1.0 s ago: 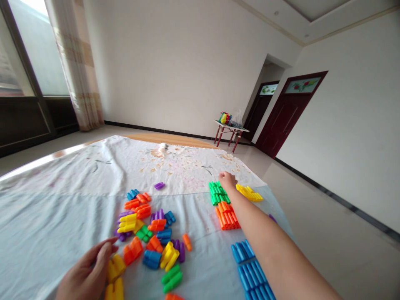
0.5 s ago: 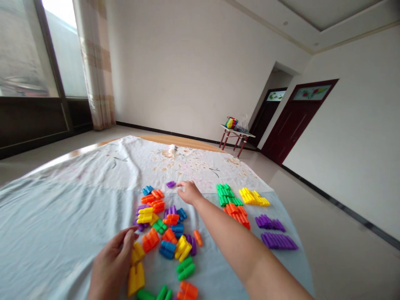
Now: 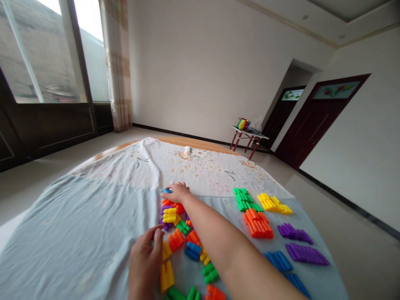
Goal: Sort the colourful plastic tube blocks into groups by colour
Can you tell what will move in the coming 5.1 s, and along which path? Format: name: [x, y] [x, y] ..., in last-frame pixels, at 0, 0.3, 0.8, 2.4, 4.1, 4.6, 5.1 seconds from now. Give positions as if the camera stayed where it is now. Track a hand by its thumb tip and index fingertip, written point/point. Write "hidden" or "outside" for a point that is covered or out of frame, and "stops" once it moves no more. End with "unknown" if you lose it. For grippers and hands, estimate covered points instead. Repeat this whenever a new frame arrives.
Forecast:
orange tube block: [176, 240] [176, 240] [176, 240] [222, 269] [264, 209] [260, 210] [260, 214]
short blue tube block: [166, 192] [170, 208] [189, 222] stops
short orange tube block: [186, 202] [191, 208] [203, 220] [217, 229] stops
right hand: [162, 197]/[168, 189] [170, 216]/[171, 205] [198, 229]/[197, 221] [237, 268]/[225, 264] [269, 215]/[260, 202] [268, 215]/[258, 204] [269, 214]/[261, 207]

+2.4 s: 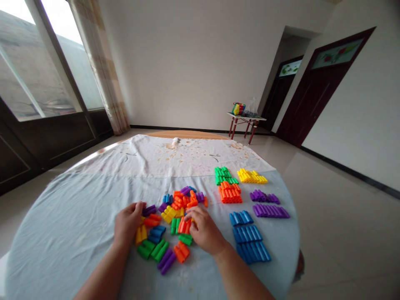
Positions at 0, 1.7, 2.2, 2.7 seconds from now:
orange tube block: [184, 226] [235, 181] [233, 183] [226, 184]
right hand: [196, 224]/[185, 221] [240, 186]/[233, 176] [239, 186]/[231, 179] [233, 183]/[228, 179]

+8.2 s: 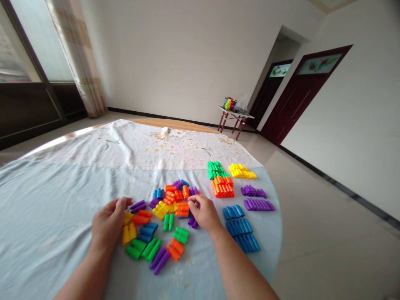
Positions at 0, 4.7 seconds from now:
left hand: [126, 199]/[130, 202] [117, 199]/[122, 200]

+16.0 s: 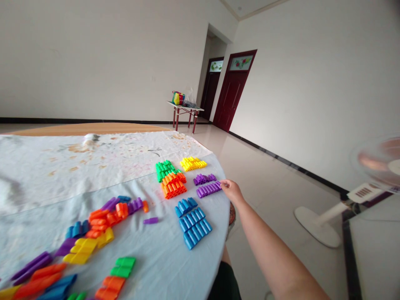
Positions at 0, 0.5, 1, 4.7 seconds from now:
right hand: [222, 185]/[219, 183] [220, 184]/[217, 183] [177, 195]/[173, 192] [171, 162]/[167, 160]

